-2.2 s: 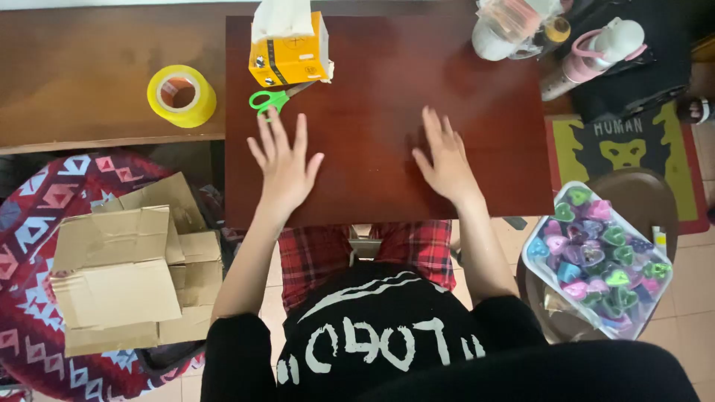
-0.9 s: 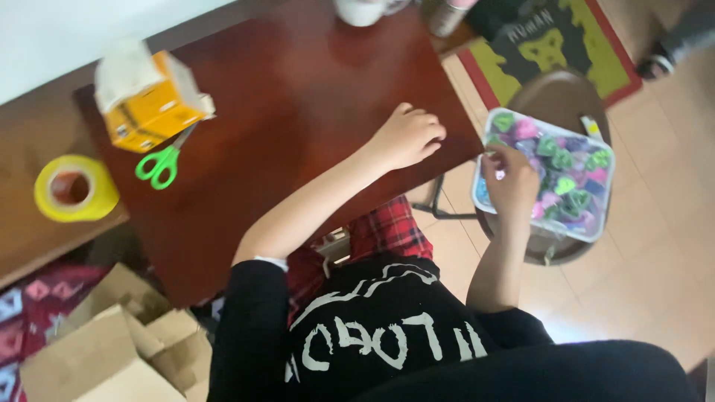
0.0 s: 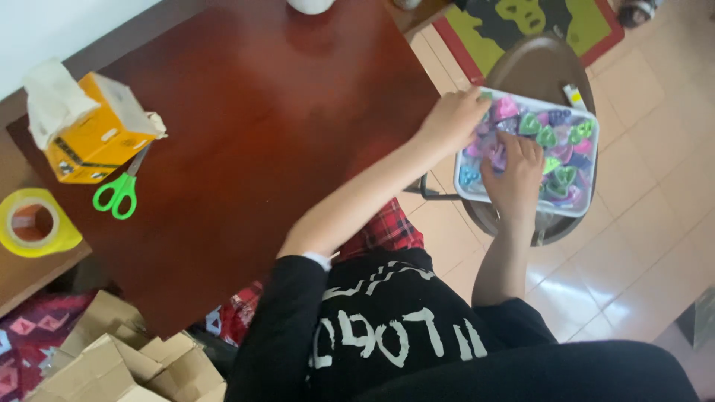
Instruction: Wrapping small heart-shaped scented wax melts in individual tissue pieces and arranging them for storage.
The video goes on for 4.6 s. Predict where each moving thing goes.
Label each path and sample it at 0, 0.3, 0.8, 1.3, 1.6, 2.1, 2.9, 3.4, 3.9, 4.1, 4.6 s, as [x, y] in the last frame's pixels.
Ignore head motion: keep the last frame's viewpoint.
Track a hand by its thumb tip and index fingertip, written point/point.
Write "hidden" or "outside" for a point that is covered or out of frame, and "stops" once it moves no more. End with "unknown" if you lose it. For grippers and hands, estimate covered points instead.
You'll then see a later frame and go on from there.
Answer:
light pink wax heart: hidden [351, 130] [181, 90] stops
mint green wax heart: hidden [310, 122] [178, 139] [194, 118] stops
bright pink wax heart: [505, 108] [505, 108] [505, 108] [505, 108] [505, 108] [508, 90] [508, 101] [498, 89] [214, 167] [192, 154] [177, 147]
blue-purple glitter wax heart: hidden hidden hidden hidden hidden [519, 143] [520, 142] [516, 125] [272, 118] [229, 98] [229, 98]
left hand: [469, 123]/[480, 104] [313, 141]/[306, 109] [181, 158]/[153, 128] [270, 127]/[243, 94] [494, 118]/[499, 102] [483, 103]/[491, 87] [501, 108]/[513, 80] [490, 85]/[495, 76] [228, 183]/[201, 163] [209, 170]/[165, 142] [438, 140]/[447, 111]
right hand: [488, 159]/[499, 133] [353, 147]/[336, 121] [225, 136]/[186, 106] [480, 161]/[492, 134] [503, 157]/[532, 124] [509, 155]/[522, 132] [506, 150]/[521, 121] [493, 134]/[520, 105] [271, 138]/[246, 113] [257, 138]/[225, 94] [505, 153]/[527, 131]

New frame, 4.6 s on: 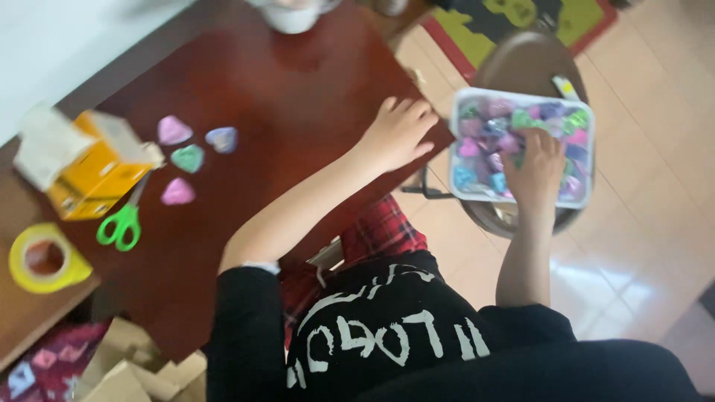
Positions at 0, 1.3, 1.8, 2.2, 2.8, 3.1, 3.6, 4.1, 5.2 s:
orange tissue pack: [92, 165] [92, 165] [92, 165] [92, 165] [92, 165] [92, 165] [92, 165] [92, 165] [59, 161]
green wax heart: [469, 112] [376, 119] [210, 184] [203, 181] stops
green wax heart: hidden [456, 133] [239, 159] stops
lilac pink wax heart: hidden hidden hidden hidden hidden hidden hidden [250, 187] [198, 189]
dark pink glitter wax heart: hidden hidden hidden hidden [515, 177] [515, 177] [519, 174] [437, 114] [159, 209]
left hand: [429, 150]/[435, 121] [378, 135]/[376, 96] [217, 198]/[187, 177] [290, 171]/[268, 143] [461, 145]/[474, 108] [478, 144]/[495, 116] [479, 131]/[486, 102] [259, 200]/[244, 172] [60, 194]/outside
right hand: [498, 155]/[518, 131] [445, 146]/[450, 122] [240, 172]/[206, 157] [372, 131]/[372, 125] [497, 184]/[535, 163] [500, 186]/[543, 155] [511, 176]/[532, 155] [441, 132]/[446, 102] [65, 168]/[20, 143]

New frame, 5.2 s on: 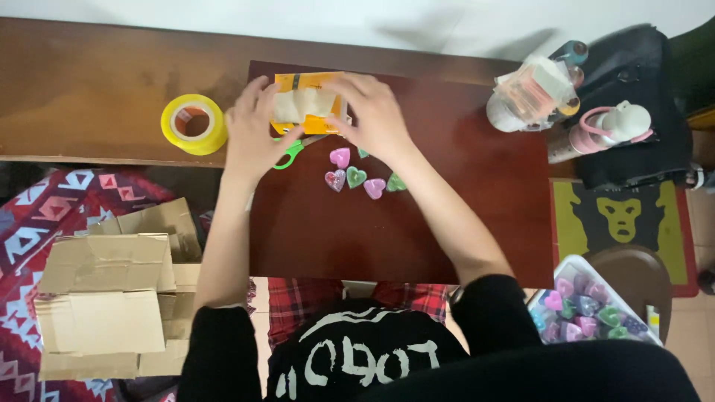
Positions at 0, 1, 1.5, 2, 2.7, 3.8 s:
cream tissue sheet: [302, 105] [361, 65] [454, 97] [415, 132] [414, 147] [419, 145]
light pink wax heart: [369, 121] [369, 121] [369, 121] [415, 105] [405, 120] [407, 109]
left hand: [295, 125]/[274, 88] [319, 126]/[294, 81] [365, 109]/[371, 101] [417, 124]/[415, 91] [410, 129]/[416, 85] [414, 123]/[412, 65]
right hand: [329, 118]/[329, 88] [397, 32]/[386, 17] [466, 79]/[474, 79] [439, 91]/[439, 86] [417, 116]/[410, 95] [416, 117]/[407, 91]

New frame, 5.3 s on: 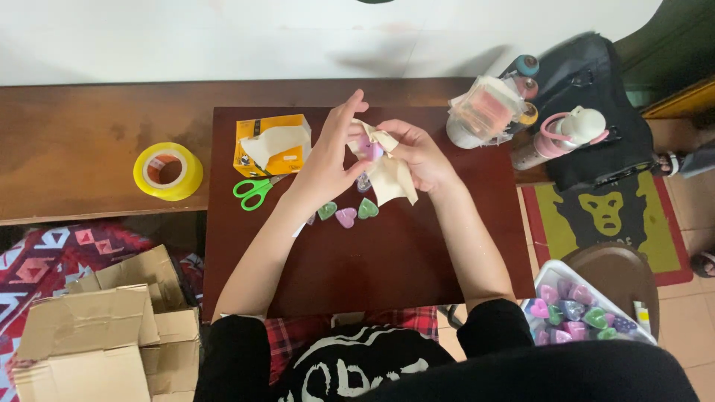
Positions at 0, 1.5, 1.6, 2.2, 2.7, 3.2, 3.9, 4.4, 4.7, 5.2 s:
cream tissue sheet: [389, 170] [428, 130] [428, 128] [412, 133] [384, 149] [376, 169] [386, 154] [379, 153] [374, 169] [380, 157]
light pink wax heart: [372, 150] hidden hidden [341, 161] stops
blue-purple glitter wax heart: [363, 183] [363, 183] [363, 178] [371, 144] [372, 140] [358, 147] [371, 139] [373, 140] [365, 141] [372, 154]
left hand: [372, 163]/[360, 92] [359, 160]/[360, 137] [365, 182]/[366, 158] [367, 163]/[363, 115] [373, 156]/[363, 108] [372, 161]/[366, 115] [374, 157]/[346, 98] [383, 159]/[362, 110] [372, 161]/[361, 113] [369, 164]/[377, 115]
right hand: [386, 142]/[379, 130] [435, 102]/[433, 94] [445, 96]/[438, 89] [431, 107]/[409, 99] [390, 130]/[367, 125] [383, 138]/[356, 131] [400, 125]/[381, 128] [399, 133]/[376, 123] [380, 151]/[367, 123] [384, 142]/[368, 131]

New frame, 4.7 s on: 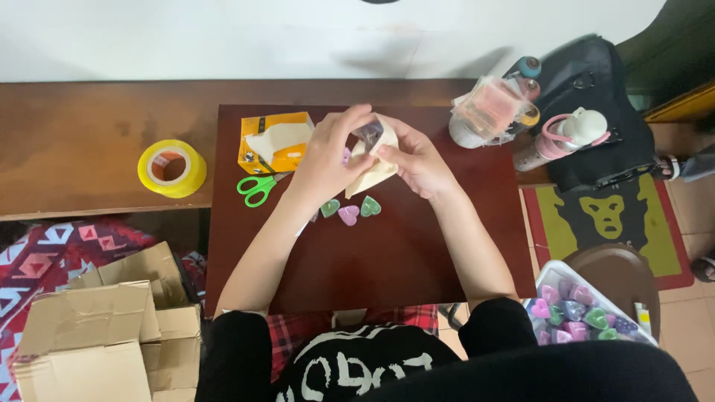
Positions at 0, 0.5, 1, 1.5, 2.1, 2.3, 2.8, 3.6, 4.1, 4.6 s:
cream tissue sheet: [377, 162] [383, 151] [376, 163] [415, 128] [414, 155] [412, 155] [389, 178] [381, 213] stops
mint green wax heart: hidden hidden hidden hidden hidden [337, 159] [341, 158] [374, 185] [371, 184] [375, 193]
blue-purple glitter wax heart: [369, 131] [375, 145] [371, 140] [334, 179] [361, 167] stops
left hand: [375, 153]/[365, 104] [371, 157]/[380, 107] [374, 155]/[370, 97] [340, 190]/[332, 131] [357, 180]/[365, 139] [341, 178]/[338, 142] [338, 176]/[340, 143] [372, 203]/[358, 159] [372, 204]/[363, 158] [377, 205]/[371, 177]
right hand: [382, 143]/[370, 116] [387, 135]/[371, 125] [389, 125]/[365, 125] [432, 101]/[417, 107] [432, 132]/[421, 129] [434, 132]/[419, 127] [411, 152]/[391, 149] [388, 175]/[370, 172] [386, 175]/[360, 169] [389, 177]/[373, 167]

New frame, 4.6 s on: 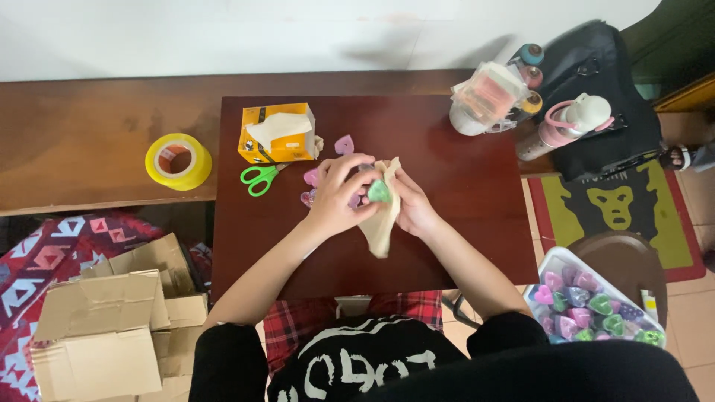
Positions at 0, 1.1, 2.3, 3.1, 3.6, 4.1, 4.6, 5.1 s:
cream tissue sheet: [382, 214] [397, 203] [418, 168] [391, 213] [391, 208] [397, 201] [409, 165] [411, 162]
mint green wax heart: [379, 191] [376, 190] [340, 168] stops
bright pink wax heart: [312, 176] [312, 176] [321, 173] [378, 184] [374, 193] [370, 186] [316, 172] [313, 161]
left hand: [381, 203]/[375, 174] [374, 199]/[374, 176] [327, 188]/[325, 148] [383, 200]/[378, 166] [375, 206]/[382, 181] [376, 196]/[370, 167] [322, 174]/[316, 132] [335, 189]/[325, 171]
right hand: [392, 175]/[376, 164] [386, 180]/[380, 175] [430, 146]/[420, 139] [390, 172]/[370, 174] [384, 187]/[371, 189] [387, 187]/[384, 185] [427, 144]/[409, 145] [431, 142]/[411, 143]

